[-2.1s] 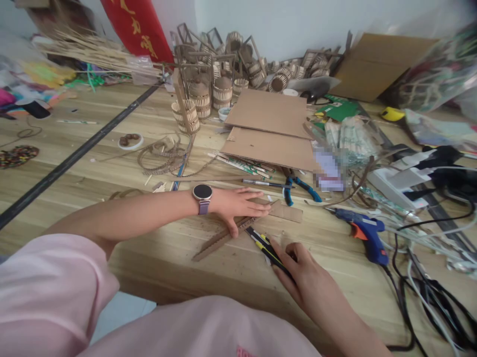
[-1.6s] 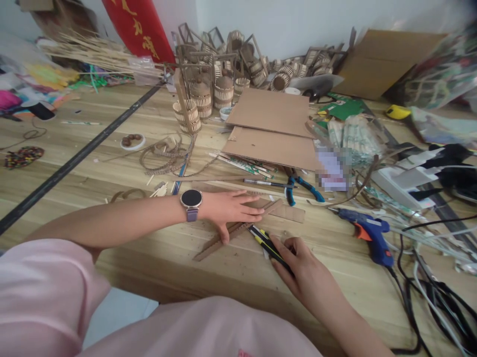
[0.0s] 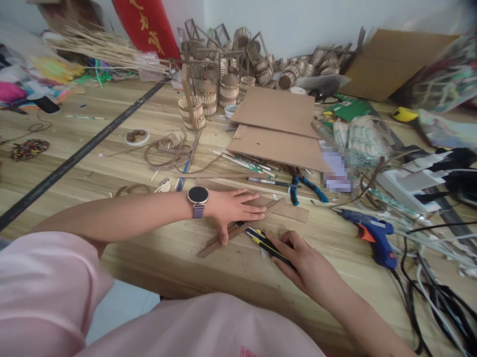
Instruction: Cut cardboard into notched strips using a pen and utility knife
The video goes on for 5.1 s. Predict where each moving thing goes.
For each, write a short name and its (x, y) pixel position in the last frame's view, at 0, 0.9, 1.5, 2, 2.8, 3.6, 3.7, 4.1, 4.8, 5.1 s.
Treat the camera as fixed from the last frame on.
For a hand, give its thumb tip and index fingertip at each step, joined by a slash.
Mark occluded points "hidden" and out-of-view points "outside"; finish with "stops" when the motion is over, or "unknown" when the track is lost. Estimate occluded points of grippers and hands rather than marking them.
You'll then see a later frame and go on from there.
black and yellow utility knife: (273, 249) (268, 259) (267, 266) (286, 251) (313, 248) (289, 241) (290, 241) (319, 248) (340, 272) (332, 269)
long cardboard strip: (238, 229) (238, 230) (243, 232) (260, 221) (291, 181) (244, 216) (244, 216) (246, 215) (237, 212) (242, 217)
left hand: (228, 245)/(266, 222) (226, 244)/(265, 220) (225, 244)/(266, 221) (252, 219)/(274, 215) (244, 224)/(245, 241) (257, 244)/(248, 256) (254, 236)/(249, 241) (249, 218)/(248, 224) (242, 217)/(248, 222) (241, 222)/(247, 231)
right hand: (278, 256)/(264, 235) (272, 265)/(262, 242) (272, 270)/(260, 247) (288, 257)/(278, 233) (304, 253)/(309, 238) (279, 247)/(280, 241) (279, 248)/(280, 241) (300, 243)/(303, 242) (324, 276)/(324, 269) (324, 275)/(315, 264)

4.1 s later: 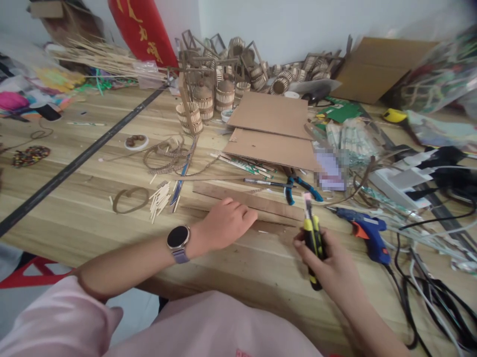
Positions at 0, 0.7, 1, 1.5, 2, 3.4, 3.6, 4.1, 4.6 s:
black and yellow utility knife: (313, 245) (333, 267) (326, 265) (292, 275) (291, 275) (291, 259) (284, 254) stops
long cardboard strip: (242, 215) (234, 212) (239, 217) (234, 224) (233, 226) (229, 231) stops
left hand: (245, 217)/(244, 223) (238, 216)/(245, 221) (237, 222)/(244, 231) (240, 226)/(238, 230) (253, 245)/(249, 247) (239, 267)/(253, 248) (239, 266)/(253, 247) (237, 262)/(249, 243) (229, 251)/(244, 237)
right hand: (294, 240)/(298, 239) (318, 272)/(319, 265) (318, 271)/(310, 261) (301, 287)/(286, 262) (296, 285)/(284, 259) (296, 263)/(278, 246) (293, 260)/(275, 244) stops

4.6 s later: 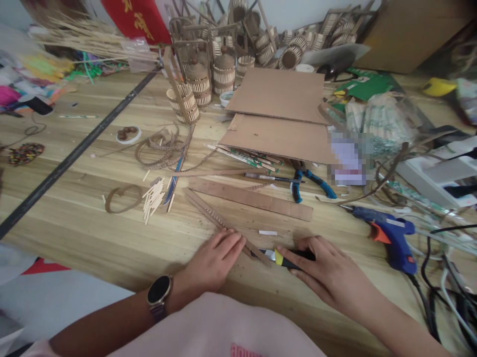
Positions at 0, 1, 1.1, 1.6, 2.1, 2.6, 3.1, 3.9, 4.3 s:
black and yellow utility knife: (288, 259) (281, 270) (283, 269) (280, 265) (275, 265) (280, 264) (271, 259) (269, 254) (268, 250)
left hand: (226, 252)/(243, 238) (229, 231)/(236, 236) (229, 231)/(236, 236) (229, 233)/(237, 237) (229, 232)/(236, 238) (230, 233)/(237, 238) (229, 233)/(236, 238) (225, 227)/(238, 228) (225, 226)/(237, 229)
right hand: (295, 265)/(276, 248) (289, 275)/(271, 258) (289, 275)/(272, 258) (285, 270)/(266, 254) (282, 271)/(266, 255) (283, 270)/(267, 253) (277, 266)/(262, 249) (270, 258)/(257, 242) (268, 256)/(256, 239)

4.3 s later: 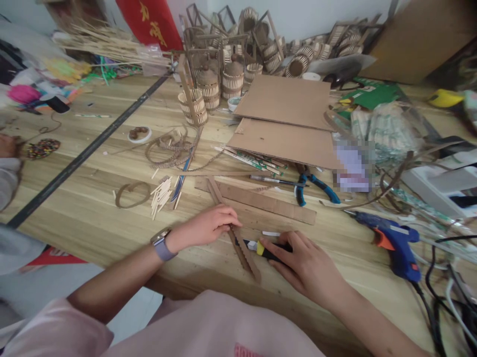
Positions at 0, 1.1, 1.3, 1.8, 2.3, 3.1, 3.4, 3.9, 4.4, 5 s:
black and yellow utility knife: (271, 251) (267, 245) (268, 246) (268, 247) (268, 243) (265, 241) stops
left hand: (229, 225)/(241, 229) (229, 219)/(236, 225) (228, 218)/(234, 222) (227, 218)/(233, 223) (228, 218)/(233, 223) (229, 219)/(234, 218) (228, 219)/(232, 219) (225, 212)/(229, 214) (226, 211)/(229, 213) (225, 210)/(228, 208)
right hand: (271, 257)/(259, 239) (268, 250)/(257, 233) (268, 252)/(257, 234) (269, 254)/(257, 237) (268, 248)/(257, 231) (265, 247)/(256, 229) (265, 247)/(258, 229) (262, 243)/(253, 226) stops

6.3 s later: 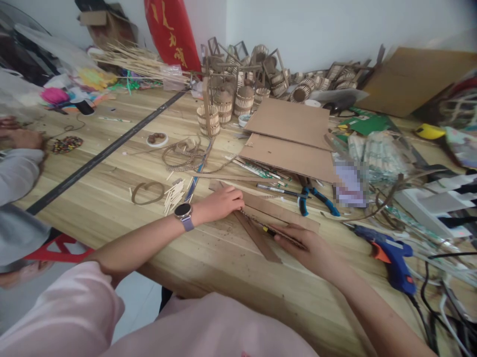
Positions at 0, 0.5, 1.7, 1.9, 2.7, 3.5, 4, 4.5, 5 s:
black and yellow utility knife: (279, 236) (296, 249) (328, 254) (331, 258) stops
long cardboard strip: (243, 222) (252, 217) (230, 223) (230, 221) (224, 206) (229, 213) stops
narrow corrugated cardboard strip: (262, 217) (266, 214) (244, 235) (241, 233) (261, 216) (276, 209) (266, 206) (258, 205) (247, 202)
left hand: (237, 204)/(238, 209) (253, 231)/(261, 226) (230, 239)/(232, 233) (231, 236)/(234, 222) (227, 212)/(227, 201) (277, 233)/(272, 233) (273, 237)/(278, 222) (267, 231)/(274, 215) (266, 224)/(260, 207)
right hand: (275, 235)/(263, 227) (275, 228)/(277, 239) (286, 236)/(283, 236) (243, 227)/(250, 236) (262, 206)/(267, 220) unknown

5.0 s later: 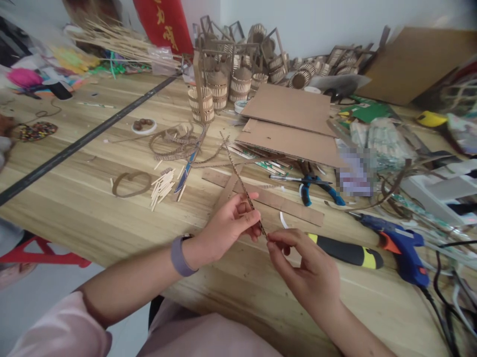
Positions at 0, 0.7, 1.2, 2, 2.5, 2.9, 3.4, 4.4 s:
narrow corrugated cardboard strip: (245, 189) (273, 184) (267, 185) (294, 188) (293, 187) (286, 184) (286, 183) (287, 188)
left hand: (268, 213)/(259, 196) (276, 238)/(264, 247) (270, 241)/(264, 244) (259, 240)/(263, 249) (254, 244)/(253, 252) (256, 244)/(256, 253) (259, 248)/(259, 258) (261, 247)/(263, 252)
right hand: (274, 241)/(268, 242) (280, 241)/(275, 249) (281, 240)/(279, 249) (278, 240)/(276, 251) (271, 243)/(271, 254) (270, 244)/(267, 251) (276, 248)/(269, 255) (277, 244)/(272, 251)

